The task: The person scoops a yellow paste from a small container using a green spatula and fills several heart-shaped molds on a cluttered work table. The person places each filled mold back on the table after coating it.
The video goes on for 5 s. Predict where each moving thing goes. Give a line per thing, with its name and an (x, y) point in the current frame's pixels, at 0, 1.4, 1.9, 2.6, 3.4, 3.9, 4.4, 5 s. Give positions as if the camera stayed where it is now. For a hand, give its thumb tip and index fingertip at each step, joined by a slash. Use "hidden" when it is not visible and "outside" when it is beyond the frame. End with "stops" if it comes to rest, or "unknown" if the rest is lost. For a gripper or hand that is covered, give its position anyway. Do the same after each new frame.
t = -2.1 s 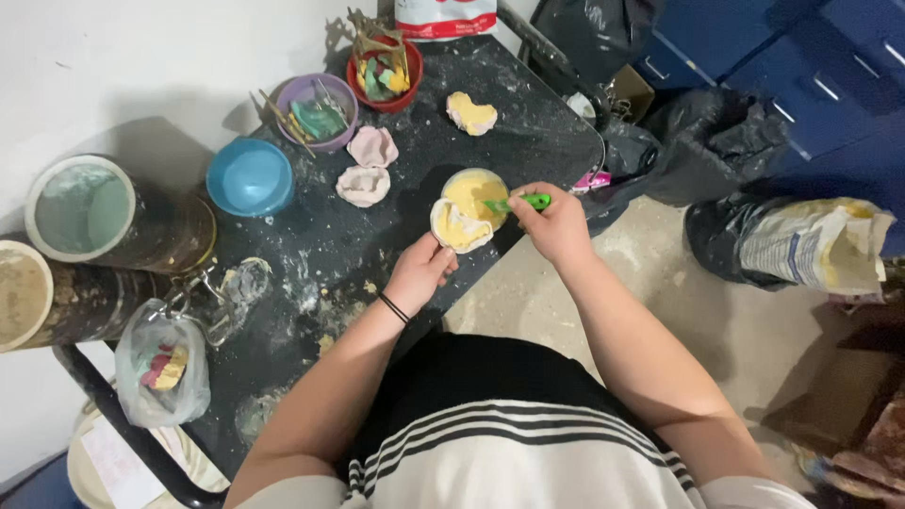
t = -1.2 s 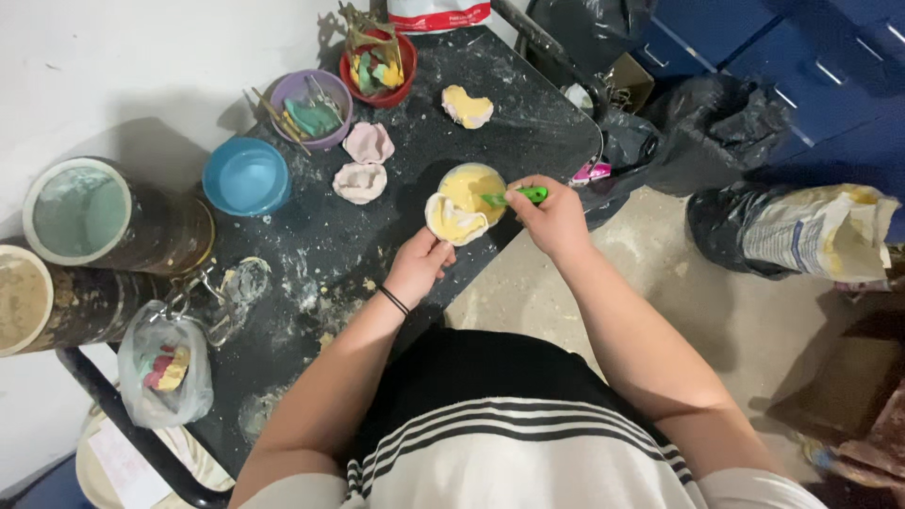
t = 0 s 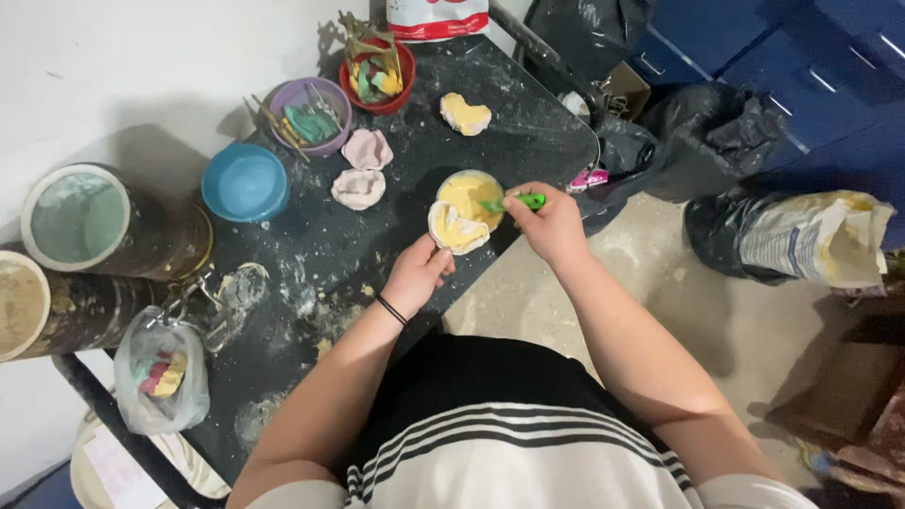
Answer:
green spatula: (511, 204) (509, 203) (510, 211) (520, 214) (509, 228) (528, 216) (545, 218) (551, 216)
white U-shaped dental mold: (457, 229) (454, 226) (441, 205) (426, 209) (466, 204) (472, 208) (466, 201) (459, 201)
left hand: (447, 249)/(452, 256) (446, 248)/(449, 255) (442, 228)/(437, 204) (427, 233)/(416, 207) (470, 226)/(474, 221) (470, 233)/(473, 225) (464, 223)/(464, 217) (455, 227)/(452, 217)
right hand: (509, 201)/(511, 196) (508, 203)/(509, 195) (505, 218)/(503, 207) (543, 206)/(532, 207) (512, 236)/(512, 222) (533, 219)/(528, 210) (558, 227)/(557, 216) (571, 226)/(569, 216)

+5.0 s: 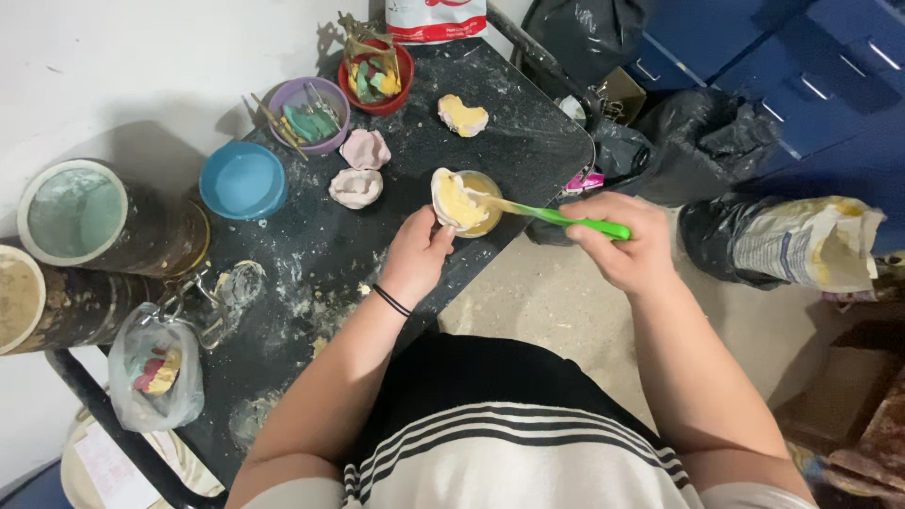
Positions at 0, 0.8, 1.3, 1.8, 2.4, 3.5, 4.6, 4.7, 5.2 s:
green spatula: (547, 215) (528, 219) (536, 200) (512, 204) (514, 203) (516, 189) (525, 176) (511, 187) (517, 214)
white U-shaped dental mold: (457, 201) (466, 207) (479, 210) (449, 223) (455, 229) (455, 218) (426, 175) (424, 188) (426, 197)
left hand: (453, 226)/(450, 216) (463, 232)/(464, 227) (469, 236)/(470, 229) (444, 244)/(449, 242) (449, 248)/(451, 244) (445, 240)/(451, 240) (419, 199)/(420, 184) (421, 210)/(420, 196) (427, 216)/(427, 202)
right hand: (567, 224)/(565, 215) (536, 218)/(537, 213) (549, 190)/(547, 193) (511, 201)/(514, 197) (515, 202)/(518, 199) (523, 190)/(524, 181) (531, 182)/(531, 169) (516, 196)/(515, 183) (533, 207)/(530, 201)

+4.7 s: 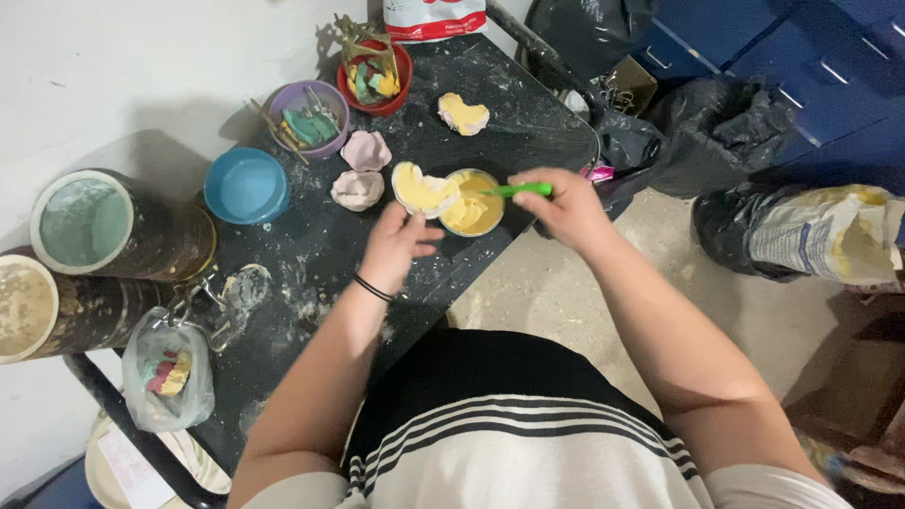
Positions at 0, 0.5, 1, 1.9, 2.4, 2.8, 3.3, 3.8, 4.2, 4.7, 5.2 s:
green spatula: (509, 189) (516, 216) (533, 192) (524, 228) (542, 218) (555, 209) (549, 201) (534, 209) (539, 216) (537, 207) (542, 192)
white U-shaped dental mold: (423, 191) (424, 201) (426, 206) (456, 216) (451, 214) (456, 212) (475, 218) (474, 211) (474, 217) (478, 222) (479, 224)
left hand: (420, 214)/(419, 199) (425, 220)/(426, 205) (423, 229)/(418, 208) (451, 241)/(454, 222) (445, 241)/(449, 222) (449, 238)/(455, 221) (464, 239)/(467, 219) (466, 238)/(468, 221) (467, 241)/(471, 226) (467, 245)/(474, 231) (471, 246)/(478, 238)
right hand: (514, 199)/(513, 185) (533, 209)/(529, 203) (566, 186)/(558, 185) (544, 242)/(547, 225) (575, 228)/(577, 213) (584, 220)/(587, 203) (569, 203)/(573, 192) (550, 208)/(551, 199) (561, 205)/(563, 204) (560, 199)/(558, 198) (565, 182)/(567, 186)

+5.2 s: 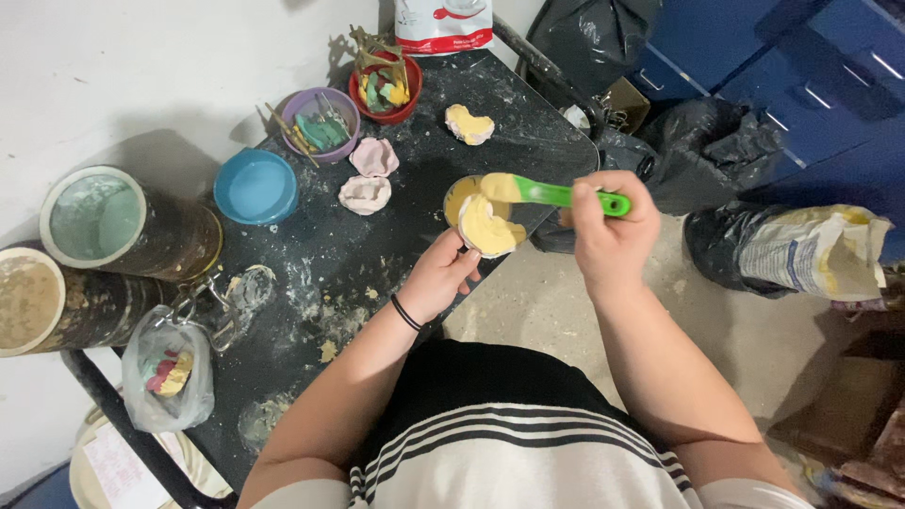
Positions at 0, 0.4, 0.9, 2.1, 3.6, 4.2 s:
green spatula: (552, 195) (550, 207) (557, 218) (551, 214) (519, 215) (516, 214)
white U-shaped dental mold: (486, 228) (487, 225) (488, 222) (490, 223) (432, 147) (431, 142)
left hand: (478, 248)/(484, 242) (476, 247)/(481, 237) (478, 242)/(482, 232) (476, 248)/(480, 231) (425, 160)/(425, 164) (422, 153)/(420, 155)
right hand: (574, 186)/(576, 190) (576, 194)/(579, 197) (586, 218)/(589, 211) (578, 216)/(580, 206) (556, 203)/(557, 190) (567, 202)/(555, 193)

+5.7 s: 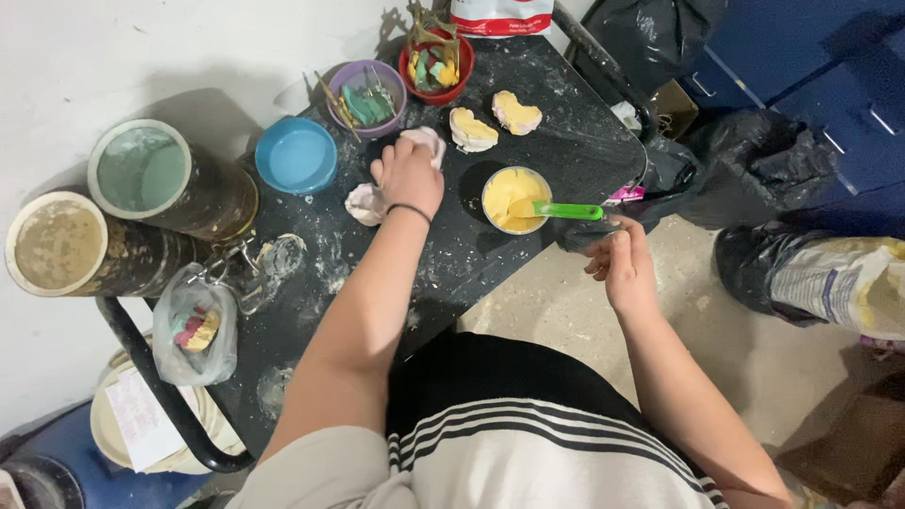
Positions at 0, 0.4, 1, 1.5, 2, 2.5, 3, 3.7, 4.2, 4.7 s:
green spatula: (556, 209) (556, 209) (556, 209) (556, 209) (556, 209) (546, 212) (546, 222) (560, 206) (560, 233) (580, 223)
pale pinkish-white dental mold: (365, 204) (373, 206) (380, 197) (520, 245) (524, 240) (466, 211) (475, 199) (472, 207) (509, 206) (501, 210)
pink dental mold: (423, 146) (419, 243) stops
left hand: (438, 170)/(427, 161) (358, 230)/(357, 198) (395, 222)/(341, 172) (516, 272)/(512, 202) (537, 278)/(510, 199) (496, 239)/(451, 197) (496, 215)/(465, 192) (498, 238)/(449, 178) (527, 245)/(484, 177) (517, 247)/(477, 180)
right hand: (623, 230)/(610, 221) (638, 231)/(622, 219) (618, 228)/(603, 221) (536, 250)/(531, 236) (539, 246)/(536, 232) (558, 219)/(560, 204) (551, 228)/(549, 217) (602, 224)/(594, 215) (574, 255)/(576, 240) (594, 236)/(596, 223)

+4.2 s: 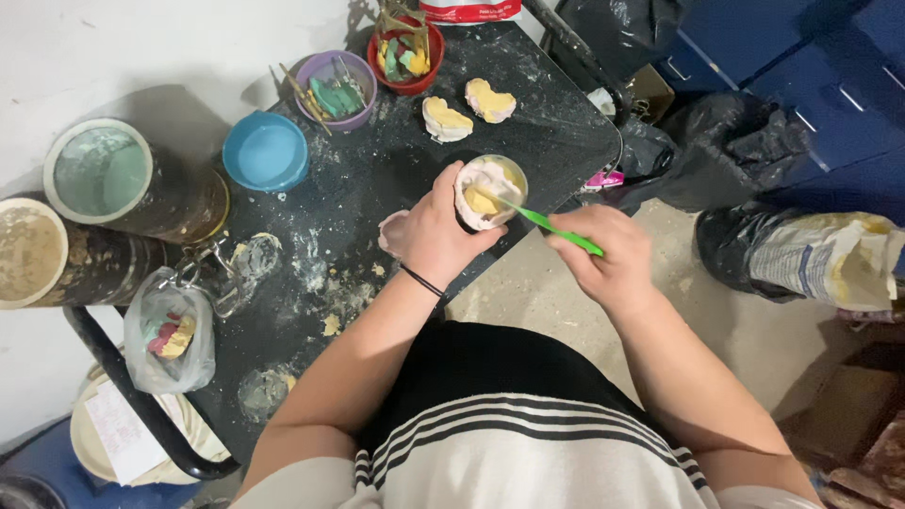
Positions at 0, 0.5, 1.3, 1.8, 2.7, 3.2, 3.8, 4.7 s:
green spatula: (537, 219) (557, 209) (535, 219) (533, 213) (541, 190) stops
pale pinkish-white dental mold: (485, 194) (477, 199) (459, 189) (476, 196) (476, 209) (484, 219) stops
left hand: (504, 232)/(458, 164) (493, 234)/(451, 168) (481, 210)/(444, 179) (490, 230)/(449, 162) (489, 243)/(450, 187) (496, 250)/(460, 192) (494, 246)/(457, 191) (499, 244)/(463, 188)
right hand: (548, 240)/(550, 224) (568, 220)/(570, 206) (562, 211)/(559, 211) (539, 229)/(549, 210) (548, 198)/(556, 190) (540, 199)/(544, 193) (541, 197)/(548, 193) (545, 193)/(551, 187)

